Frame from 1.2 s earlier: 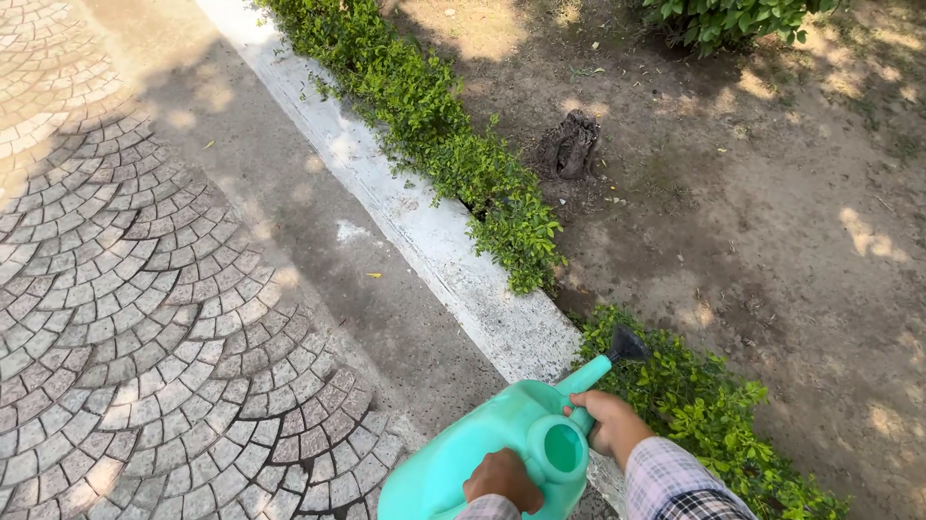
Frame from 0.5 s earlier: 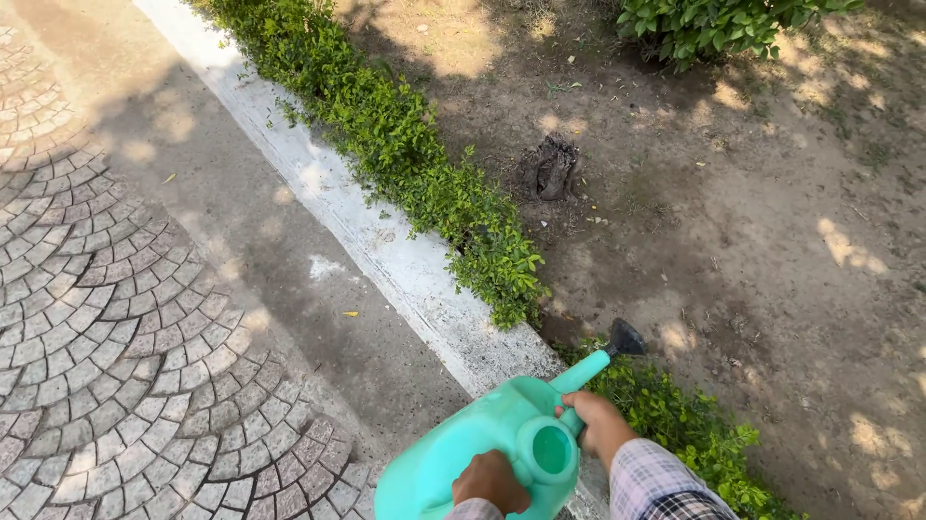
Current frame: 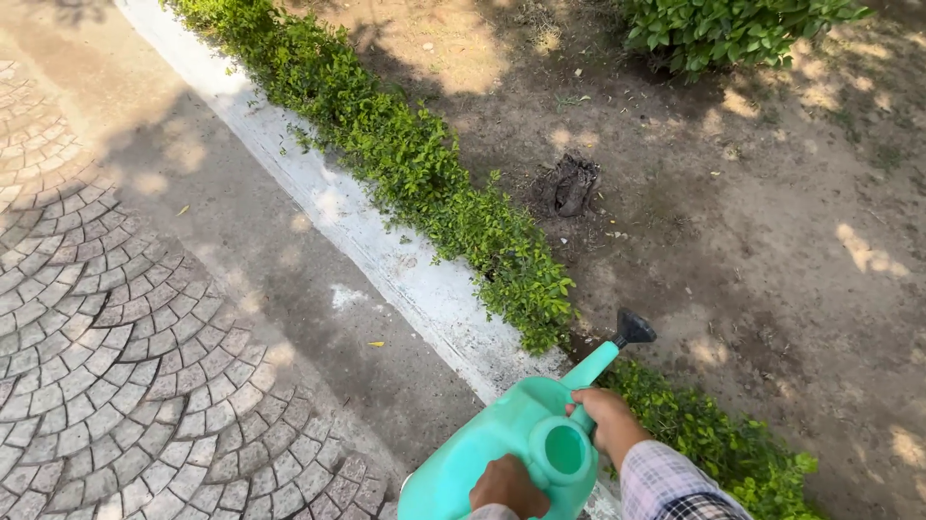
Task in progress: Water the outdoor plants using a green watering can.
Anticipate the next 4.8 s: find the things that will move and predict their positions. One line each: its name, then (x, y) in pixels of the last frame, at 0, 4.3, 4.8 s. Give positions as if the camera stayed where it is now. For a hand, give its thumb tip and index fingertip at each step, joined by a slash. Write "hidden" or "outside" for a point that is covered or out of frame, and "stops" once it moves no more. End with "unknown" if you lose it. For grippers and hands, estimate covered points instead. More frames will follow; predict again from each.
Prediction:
green watering can: (514, 441) (527, 400) (554, 432)
left hand: (534, 505)/(519, 480) (527, 438)/(511, 433) (564, 472)/(547, 468)

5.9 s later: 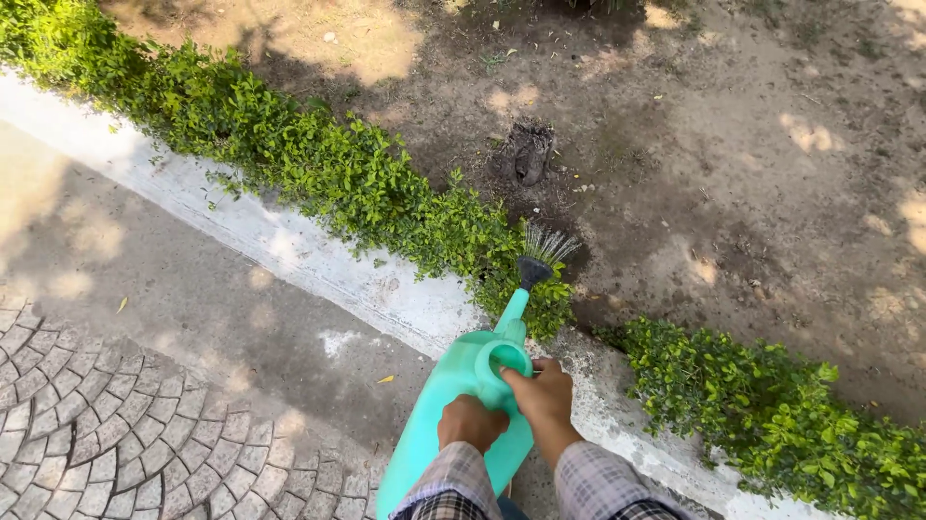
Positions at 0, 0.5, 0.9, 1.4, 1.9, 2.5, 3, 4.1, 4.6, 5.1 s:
green watering can: (477, 390) (439, 331) (420, 317) (430, 291) (410, 242) (394, 227) (405, 235) (360, 223) (332, 176) (326, 142)
left hand: (504, 426)/(486, 425) (459, 364)/(443, 364) (442, 350)/(422, 351) (452, 312)/(437, 319) (427, 260)/(414, 266) (405, 240)/(396, 244) (415, 256)/(403, 259) (370, 248)/(358, 249) (341, 185)/(332, 192) (335, 142)/(325, 151)
right hand: (503, 367)/(526, 368) (480, 308)/(487, 339) (425, 250)/(454, 249) (436, 237)/(445, 224) (430, 191)/(435, 179) (424, 184)/(426, 176) (419, 190)/(419, 182) (383, 180)/(383, 173) (366, 141)/(365, 135) (355, 106)/(353, 100)

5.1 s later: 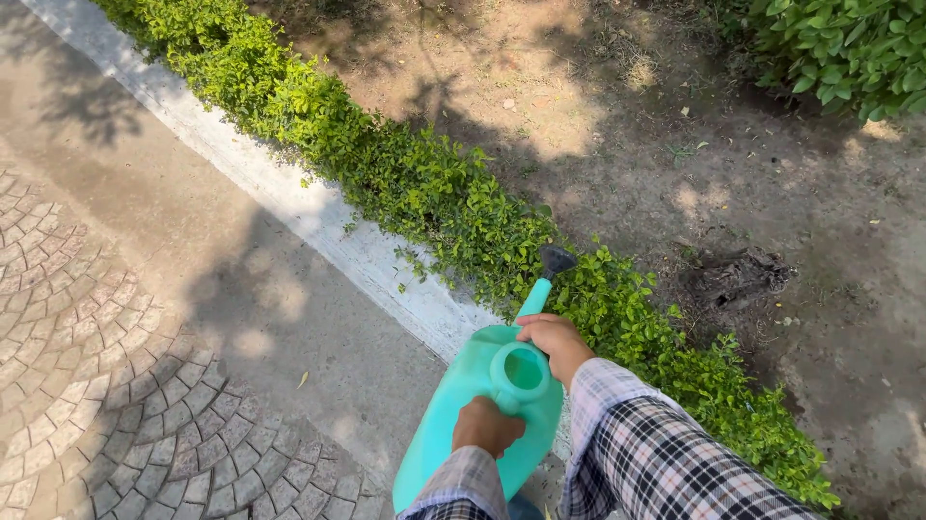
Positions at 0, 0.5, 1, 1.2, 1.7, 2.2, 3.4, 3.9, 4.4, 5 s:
green watering can: (491, 396) (466, 355) (462, 387) (453, 391) (443, 391) (435, 381) (434, 333) (414, 318) (393, 324) (377, 296)
left hand: (516, 428)/(497, 427) (491, 383)/(474, 385) (483, 418)/(470, 423) (468, 429)/(447, 419) (451, 427)/(439, 420) (446, 422)/(428, 409) unknown
right hand: (522, 335)/(517, 320) (491, 298)/(487, 286) (485, 328)/(481, 315) (479, 336)/(474, 324) (466, 341)/(464, 328) (457, 330)/(454, 320) (454, 287)/(450, 281) (435, 279)/(432, 272) (408, 271)/(405, 264) (387, 242)/(383, 238)

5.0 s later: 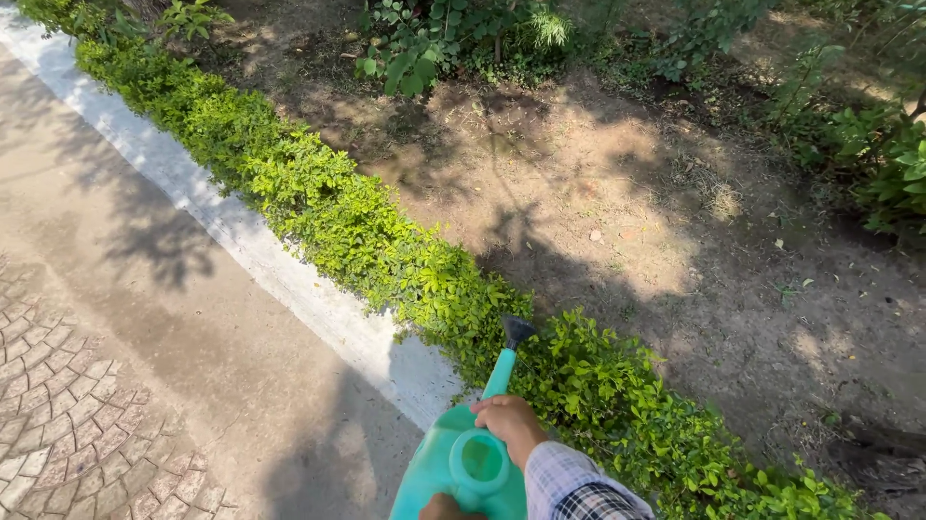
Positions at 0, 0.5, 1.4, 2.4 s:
green watering can: (460, 480) (441, 426) (410, 379) (379, 359)
left hand: (471, 516)/(450, 506) (456, 462)/(442, 461) (425, 405)/(413, 412) (395, 385)/(383, 393)
right hand: (479, 423)/(472, 413) (457, 368)/(451, 360) (434, 329)/(429, 323) (401, 312)/(397, 304)

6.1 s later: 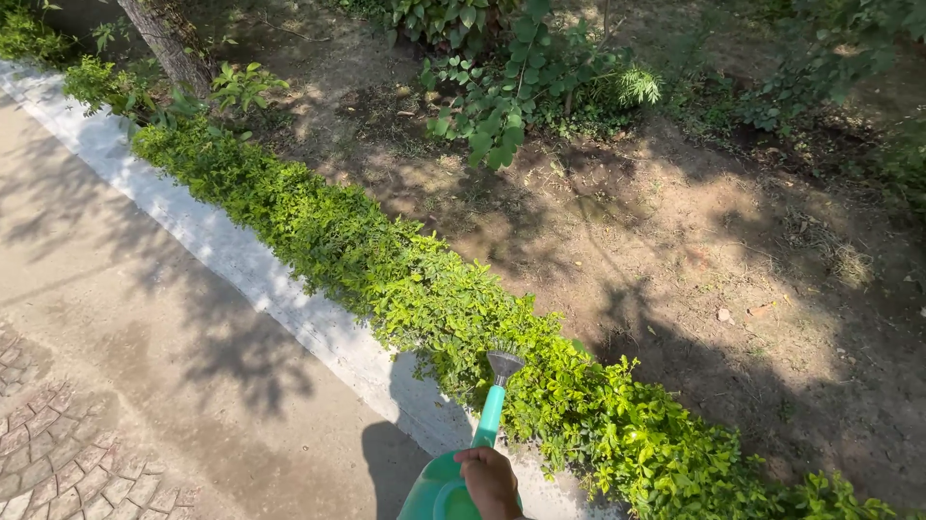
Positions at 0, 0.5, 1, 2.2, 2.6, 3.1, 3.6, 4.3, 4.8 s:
green watering can: (456, 494) (442, 500) (424, 452) (454, 337) (441, 317) (461, 280) (479, 280) (432, 271) (353, 252)
right hand: (468, 469)/(460, 461) (469, 442)/(461, 434) (453, 394)/(448, 384) (486, 342)/(487, 358) (471, 313)/(437, 325) (462, 245)/(454, 273) (480, 250)/(472, 278) (441, 257)/(426, 271) (364, 243)/(356, 260)

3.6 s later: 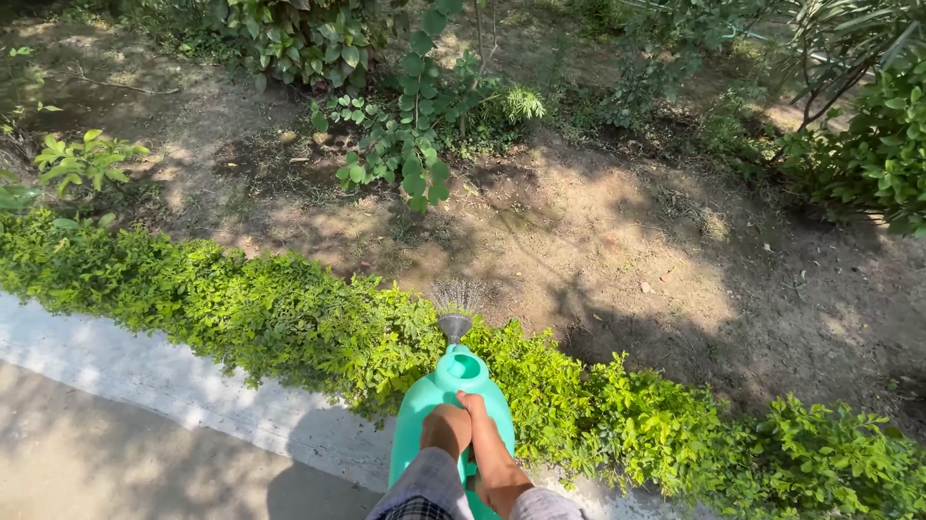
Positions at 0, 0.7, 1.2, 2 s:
green watering can: (454, 404) (395, 403) (285, 399) (234, 319)
left hand: (465, 408)/(460, 420) (408, 406)/(402, 419) (302, 403)/(300, 418) (261, 320)/(264, 335)
right hand: (463, 396)/(451, 411) (408, 397)/(390, 410) (300, 388)/(292, 410) (207, 295)/(226, 312)

